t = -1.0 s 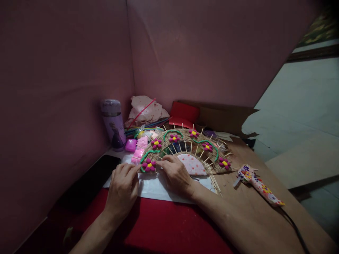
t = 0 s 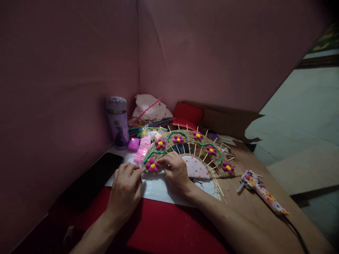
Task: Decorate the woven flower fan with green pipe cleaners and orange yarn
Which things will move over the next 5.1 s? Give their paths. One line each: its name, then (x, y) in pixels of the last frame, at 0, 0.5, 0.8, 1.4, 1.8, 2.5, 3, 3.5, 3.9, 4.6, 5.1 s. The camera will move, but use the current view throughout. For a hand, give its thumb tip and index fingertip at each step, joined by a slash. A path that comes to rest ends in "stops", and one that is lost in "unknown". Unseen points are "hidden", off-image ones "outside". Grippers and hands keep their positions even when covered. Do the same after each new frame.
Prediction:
left hand: (139, 177)/(146, 169) (139, 178)/(147, 170) (140, 178)/(147, 170) (139, 178)/(147, 171) (141, 177)/(147, 167) (185, 184)/(188, 180) (177, 169)/(175, 158) (176, 168)/(171, 156) (177, 166)/(174, 155) (176, 170)/(180, 162) (173, 169)/(180, 160)
right hand: (160, 162)/(158, 164) (163, 167)/(156, 164) (166, 169)/(156, 163) (166, 171)/(157, 162) (171, 164)/(162, 154) (205, 166)/(200, 163) (201, 169)/(197, 167) (202, 170)/(197, 168) (202, 169)/(197, 168) (209, 165)/(206, 167) (203, 167)/(201, 164)

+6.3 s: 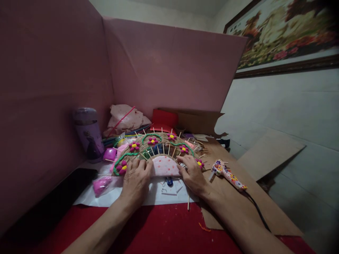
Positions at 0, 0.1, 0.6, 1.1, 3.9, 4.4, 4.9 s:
red fabric sheet: (165, 120) (165, 120) (165, 120) (165, 120) (160, 114) (155, 118) (148, 116)
right hand: (179, 165)/(176, 159) (179, 166)/(175, 159) (173, 175)/(171, 162) (176, 166)/(173, 164) (156, 126)/(154, 127) (149, 128)/(148, 128) (158, 113)/(159, 111)

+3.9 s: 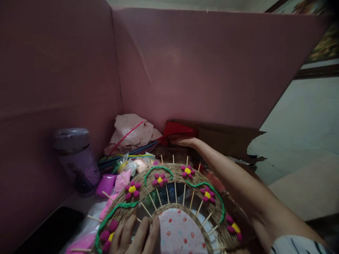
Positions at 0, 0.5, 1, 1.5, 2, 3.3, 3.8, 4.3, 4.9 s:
orange yarn ball: hidden hidden (176, 129) (265, 29) hidden outside outside outside outside
pink clay in clear bag: (82, 245) (82, 245) (82, 245) (82, 245) (82, 245) (82, 245) outside (95, 235) (106, 203)
red fabric sheet: (176, 131) (169, 133) (160, 134) stops
right hand: (169, 144)/(167, 143) (160, 144)/(159, 142) (173, 128)/(175, 126) (269, 28)/(253, 28) unknown

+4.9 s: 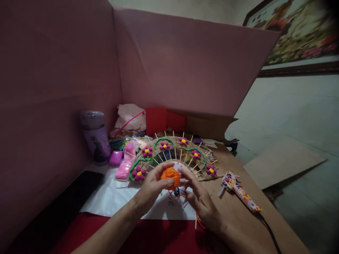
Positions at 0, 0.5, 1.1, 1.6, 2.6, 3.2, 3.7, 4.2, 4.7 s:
orange yarn ball: (170, 178) (142, 158) (125, 153) (136, 167) (158, 194) stops
left hand: (174, 179)/(175, 165) (146, 160)/(141, 148) (133, 152)/(122, 142) (170, 186)/(172, 188) (161, 166)/(160, 171) (177, 183)/(179, 188) (177, 188)/(181, 191) (167, 178)/(171, 171) (167, 185)/(176, 172)
right hand: (189, 194)/(182, 170) (195, 174)/(195, 185) (209, 164)/(210, 173) (199, 174)/(197, 188) (199, 171)/(201, 181) (185, 198)/(183, 208) (186, 199)/(177, 180) (186, 184)/(188, 194) (187, 194)/(186, 200)

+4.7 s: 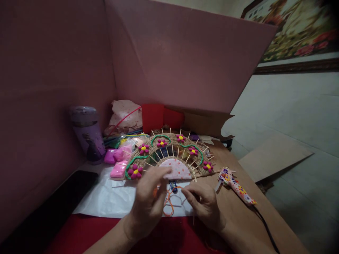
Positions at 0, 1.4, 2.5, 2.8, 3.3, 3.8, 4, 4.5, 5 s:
blue thread snips: (173, 186) (200, 180) (180, 173) (176, 177) (177, 179) stops
left hand: (164, 183)/(173, 169) (168, 180)/(172, 182) (164, 169)/(163, 172) (167, 170)/(168, 175) (175, 179)/(173, 186) (176, 183)/(177, 189) (176, 184)/(178, 189) (175, 186)/(176, 195) (176, 186)/(179, 192)
right hand: (185, 191)/(184, 197) (208, 179)/(217, 181) (184, 177)/(178, 179) (178, 181)/(175, 187) (177, 186)/(173, 186) (177, 187)/(173, 188) stops

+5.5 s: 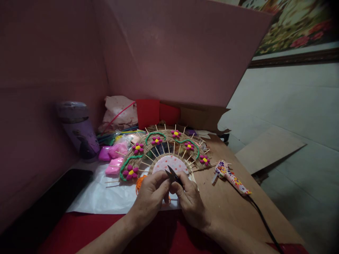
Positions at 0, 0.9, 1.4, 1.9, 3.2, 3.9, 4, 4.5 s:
left hand: (173, 179)/(175, 186) (170, 174)/(169, 180) (171, 178)/(172, 183) stops

